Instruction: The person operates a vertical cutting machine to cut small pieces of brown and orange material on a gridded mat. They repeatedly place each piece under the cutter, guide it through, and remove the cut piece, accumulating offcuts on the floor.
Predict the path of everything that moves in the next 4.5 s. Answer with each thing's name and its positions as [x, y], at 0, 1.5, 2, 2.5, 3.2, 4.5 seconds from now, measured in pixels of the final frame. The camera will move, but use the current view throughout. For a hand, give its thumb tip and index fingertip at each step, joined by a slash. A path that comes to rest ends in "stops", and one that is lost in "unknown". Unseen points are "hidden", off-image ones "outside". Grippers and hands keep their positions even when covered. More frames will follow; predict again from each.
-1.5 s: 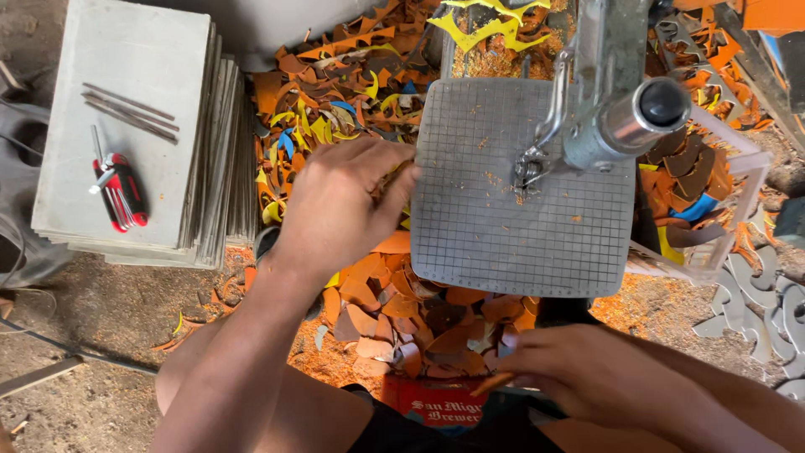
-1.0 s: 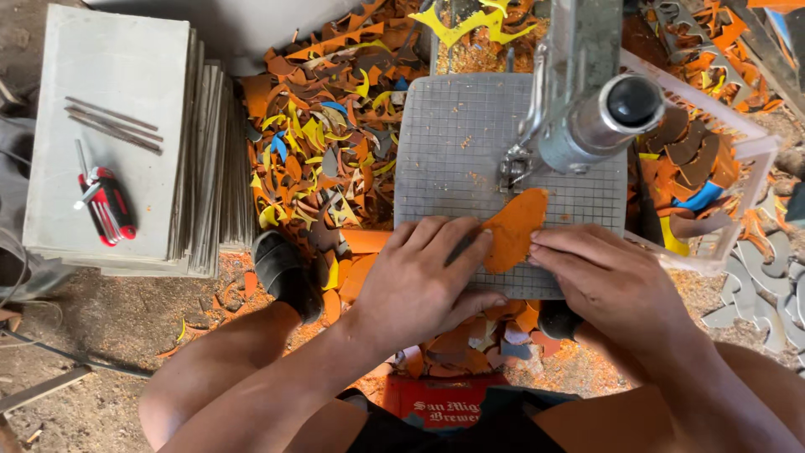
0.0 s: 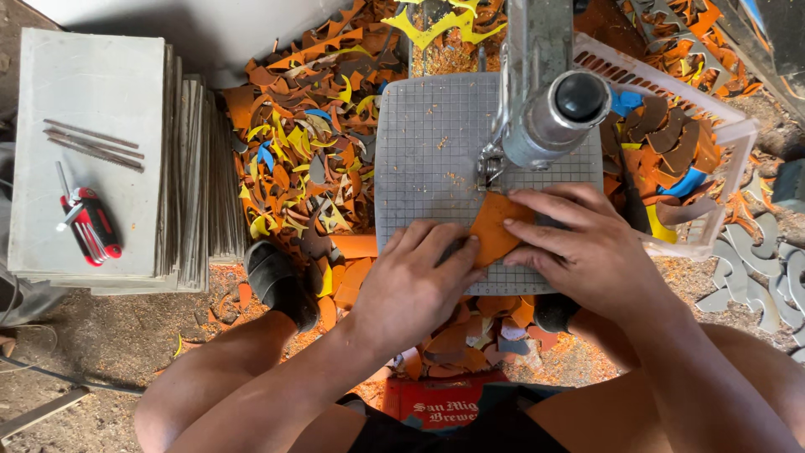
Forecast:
orange curved sheet piece: [499, 228] [505, 236] [493, 225] [490, 221] [487, 216] [494, 202]
left hand: [480, 278]/[476, 244] [466, 273]/[468, 247] [470, 276]/[463, 248] [471, 264]/[462, 243] [468, 255]/[463, 234] [496, 233]/[477, 230]
right hand: [523, 262]/[510, 225] [519, 251]/[524, 210] [509, 259]/[508, 219] [515, 245]/[509, 210] [510, 239]/[502, 204] [515, 212]/[529, 186]

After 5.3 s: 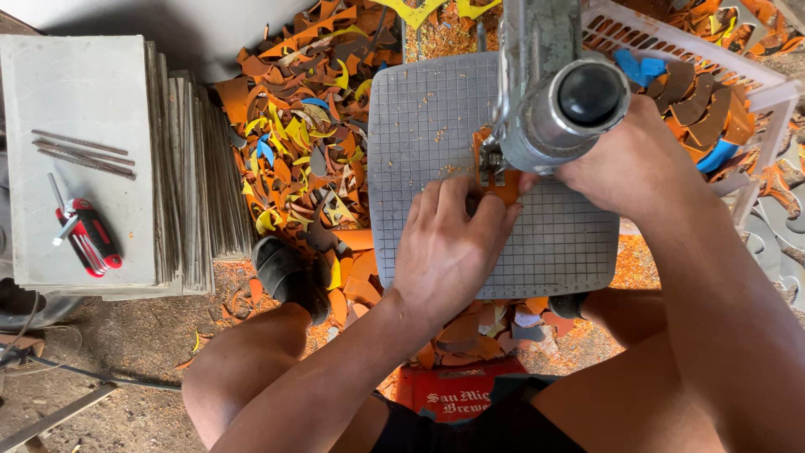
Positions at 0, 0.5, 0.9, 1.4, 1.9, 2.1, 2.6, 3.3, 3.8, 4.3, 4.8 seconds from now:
orange curved sheet piece: [502, 179] [496, 179] [493, 165] [490, 148] [481, 132] [477, 129] [470, 86] hidden hidden [667, 91] [667, 91]
orange curved sheet piece: hidden hidden hidden hidden hidden hidden hidden hidden hidden [501, 367] [493, 224]
left hand: [516, 214]/[489, 217] [473, 241]/[475, 173] [469, 227]/[472, 170] [473, 220]/[470, 162] [474, 217]/[466, 158] [474, 216]/[467, 159] [448, 163]/[472, 128] [323, 128]/[315, 118] [315, 160]/[306, 146] [370, 206]/[360, 186] [473, 282]/[465, 245]
right hand: [540, 166]/[534, 165] [490, 235]/[513, 203] [492, 220]/[513, 193] [505, 208]/[518, 179] [514, 188]/[533, 165] [522, 181]/[521, 169] [531, 128]/[538, 117] [522, 266]/[528, 260] [487, 284]/[491, 274] [552, 409]/[514, 369] [526, 271]/[515, 230]

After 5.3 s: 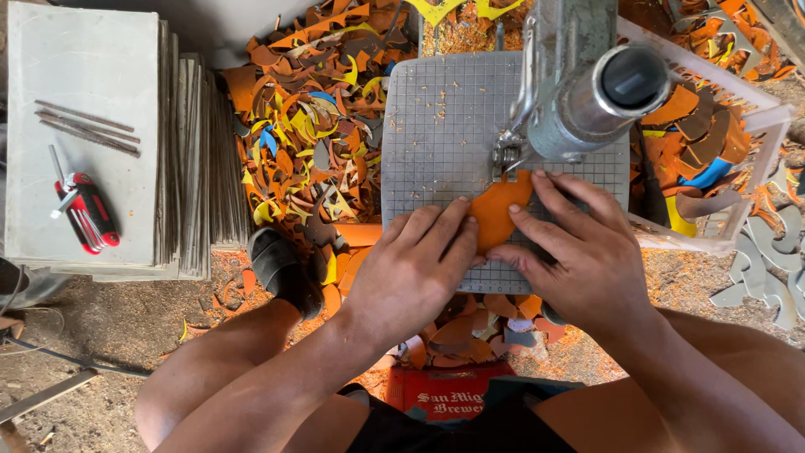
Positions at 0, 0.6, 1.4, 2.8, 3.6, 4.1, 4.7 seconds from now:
orange curved sheet piece: [498, 211] [498, 205] [504, 202] [511, 182] [507, 157] [502, 137] [493, 122]
left hand: [471, 259]/[465, 222] [470, 255]/[466, 217] [498, 250]/[481, 213] [489, 256]/[484, 157] [501, 245]/[480, 151] [504, 226]/[476, 144] [506, 216]/[472, 137]
right hand: [513, 259]/[520, 211] [506, 249]/[517, 205] [524, 232]/[532, 187] [502, 226]/[529, 195] [514, 204]/[532, 173] [520, 187]/[536, 164] [526, 174]/[537, 142]

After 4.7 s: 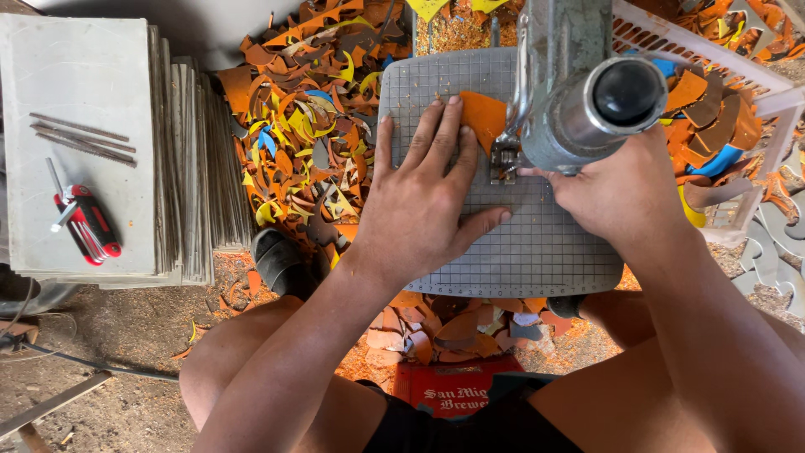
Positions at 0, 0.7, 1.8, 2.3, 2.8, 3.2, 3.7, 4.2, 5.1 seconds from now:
orange curved sheet piece: [488, 122] hidden hidden [701, 89] stops
orange notched sheet piece: hidden hidden [522, 326] [510, 218] [502, 215] [502, 212] [504, 206] [507, 199] [510, 174]
left hand: [505, 216]/[468, 136] [417, 131]/[427, 112] [377, 185]/[370, 167] [492, 290]/[477, 238] [476, 264]/[470, 233] [475, 262]/[468, 231] [485, 253]/[474, 225] [497, 241]/[483, 217] [521, 218]/[494, 204]
right hand: [524, 172]/[535, 139] [626, 93]/[654, 85] [522, 379]/[500, 352] [543, 249]/[531, 210] [538, 236]/[522, 209] [535, 232]/[521, 207] [535, 223]/[522, 211] [545, 204]/[533, 184] [564, 145]/[559, 127]

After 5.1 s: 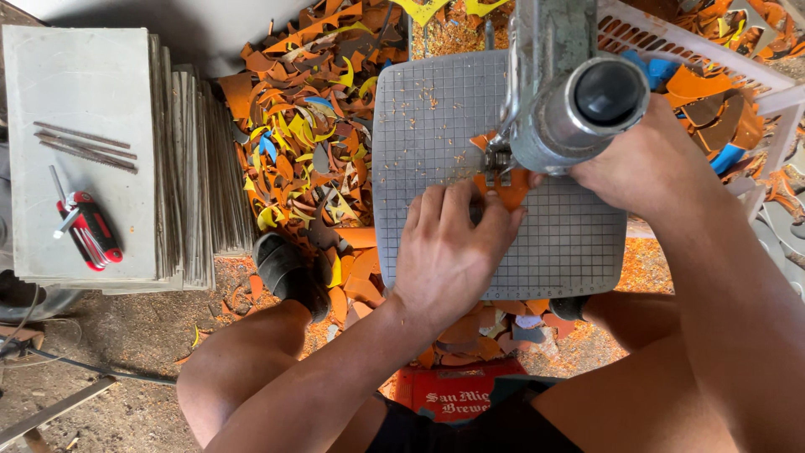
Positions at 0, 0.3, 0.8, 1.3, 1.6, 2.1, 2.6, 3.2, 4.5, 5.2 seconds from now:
orange notched sheet piece: [507, 177] [506, 186] [499, 173] [493, 143] [487, 135] [480, 123] hidden hidden [700, 82] [700, 82]
orange curved sheet piece: hidden hidden hidden hidden hidden hidden hidden hidden [517, 229] [496, 216]
left hand: [518, 221]/[490, 208] [512, 256]/[480, 192] [474, 226]/[474, 158] [484, 223]/[472, 151] [487, 220]/[472, 151] [485, 206]/[470, 147] [352, 110]/[284, 43] [353, 183]/[327, 155] [487, 294]/[483, 244] [470, 265]/[465, 223]
right hand: [561, 148]/[555, 130] [532, 195]/[543, 155] [496, 221]/[516, 196] [518, 202]/[518, 183] [527, 193]/[520, 180] [535, 179]/[524, 168] [663, 132]/[678, 125] [479, 271]/[492, 270] [529, 264]/[527, 231] [502, 257]/[519, 210]

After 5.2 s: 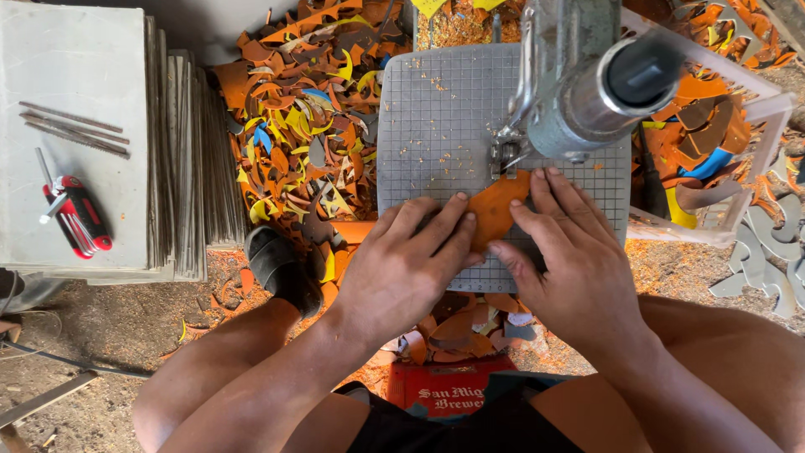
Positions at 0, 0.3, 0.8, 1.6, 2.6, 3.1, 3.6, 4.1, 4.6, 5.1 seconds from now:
orange curved sheet piece: [497, 210] [496, 207] [498, 208] [501, 203] [497, 205] [503, 203] [510, 199] [513, 191] [520, 183] [509, 185]
left hand: [471, 259]/[466, 216] [473, 254]/[466, 214] [476, 260]/[469, 219] [483, 254]/[473, 218] [482, 252]/[473, 216] [499, 246]/[482, 211] [517, 238]/[494, 208] [523, 226]/[498, 199] [528, 219]/[505, 186] [472, 224]/[472, 210]
right hand: [501, 252]/[519, 205] [499, 248]/[520, 206] [501, 247]/[522, 203] [507, 242]/[524, 199] [508, 237]/[520, 194] [523, 228]/[526, 184] [538, 213]/[528, 177] [537, 199]/[526, 167] [538, 189]/[537, 165] [504, 221]/[522, 200]

